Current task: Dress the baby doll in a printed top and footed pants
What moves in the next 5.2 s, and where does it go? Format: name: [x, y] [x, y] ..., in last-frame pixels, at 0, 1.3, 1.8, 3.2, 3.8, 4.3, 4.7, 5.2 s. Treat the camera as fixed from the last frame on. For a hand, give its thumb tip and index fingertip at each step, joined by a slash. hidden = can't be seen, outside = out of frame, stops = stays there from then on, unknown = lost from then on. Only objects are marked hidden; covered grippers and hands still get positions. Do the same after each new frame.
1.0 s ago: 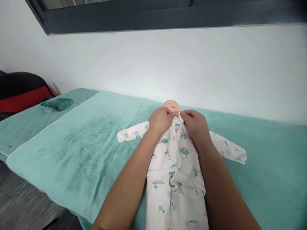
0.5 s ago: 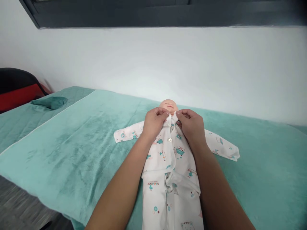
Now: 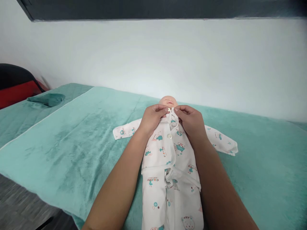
left hand: [170, 111]/[170, 111] [168, 117]/[170, 111] [170, 115]/[170, 112] [165, 114]/[171, 112] [164, 114]/[171, 113] [165, 112]/[170, 110] [171, 121]/[170, 125] [169, 121]/[168, 125]
right hand: [174, 110]/[174, 111] [174, 116]/[174, 112] [174, 116]/[174, 113] [176, 113]/[175, 111] [179, 115]/[174, 113] [178, 114]/[173, 113] [170, 125]/[184, 130] [170, 119]/[175, 125]

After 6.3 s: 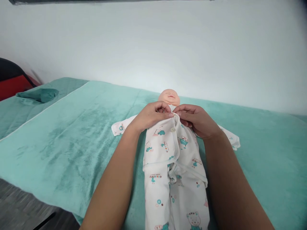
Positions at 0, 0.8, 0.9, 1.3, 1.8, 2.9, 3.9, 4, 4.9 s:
left hand: [176, 115]/[171, 115] [173, 116]/[171, 117] [171, 116]/[171, 117] [170, 115]/[170, 115] [170, 117]/[168, 110] [174, 111]/[171, 118] [177, 138]/[176, 138] [179, 140]/[176, 137] [177, 134]/[174, 133]
right hand: [175, 114]/[174, 114] [172, 119]/[175, 114] [173, 119]/[174, 114] [170, 119]/[175, 116] [169, 118]/[176, 116] [172, 117]/[177, 115] [180, 137]/[191, 144] [180, 135]/[188, 143] [181, 136]/[189, 149]

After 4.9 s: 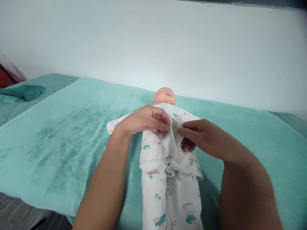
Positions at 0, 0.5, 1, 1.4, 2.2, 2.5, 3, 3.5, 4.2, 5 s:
white printed baby top: [169, 137] [170, 137] [171, 137] [171, 138] [170, 138] [171, 138] [169, 142] [168, 143] [169, 131] [171, 132]
left hand: [172, 130]/[169, 129] [175, 130]/[173, 128] [174, 130]/[171, 127] [176, 129]/[171, 125] [172, 131]/[168, 125] [171, 119]/[167, 120] [144, 171]/[149, 164] [136, 174]/[138, 177] [106, 126]/[110, 118] outside
right hand: [176, 132]/[183, 144] [172, 126]/[179, 141] [177, 122]/[178, 138] [169, 136]/[175, 133] [172, 129]/[176, 136] [184, 119]/[185, 130] [192, 178]/[193, 166] [204, 182]/[201, 183] [219, 126]/[218, 123] outside

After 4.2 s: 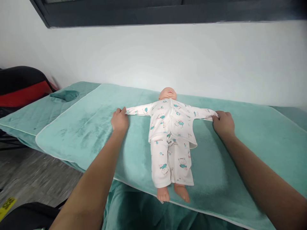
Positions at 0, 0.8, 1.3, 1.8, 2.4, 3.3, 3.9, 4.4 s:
white printed baby top: [171, 119] [171, 118] [171, 118] [171, 118] [171, 118] [171, 118] [173, 113] [176, 109]
white printed baby pants: [171, 162] [171, 159] [173, 164] [169, 157] [171, 164] [170, 164] [170, 158] [173, 150]
baby doll: [171, 130] [171, 130] [171, 130] [171, 130] [171, 130] [171, 130] [173, 124] [176, 119]
left hand: [124, 116]/[126, 111] [158, 200]/[159, 178] [160, 198]/[158, 182] [154, 197]/[158, 186] [152, 200]/[155, 191] [171, 204]/[176, 207] [168, 127]/[160, 115] [170, 126]/[170, 117]
right hand: [213, 116]/[213, 114] [189, 191]/[188, 179] [203, 208]/[203, 209] [164, 188]/[164, 189] [187, 196]/[197, 182] [196, 214]/[191, 212] [190, 120]/[186, 117] [193, 118]/[193, 114]

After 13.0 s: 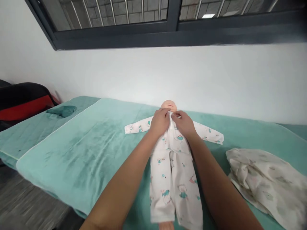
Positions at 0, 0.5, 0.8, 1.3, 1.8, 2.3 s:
left hand: [166, 116]/[171, 111] [164, 116]/[171, 112] [165, 116]/[172, 113] [168, 119]/[171, 119] [165, 122]/[172, 120] [165, 123]/[174, 121]
right hand: [174, 115]/[175, 114] [172, 114]/[173, 117] [178, 112]/[178, 115] [171, 122]/[173, 124] [173, 122]/[173, 125] [174, 121]/[175, 124]

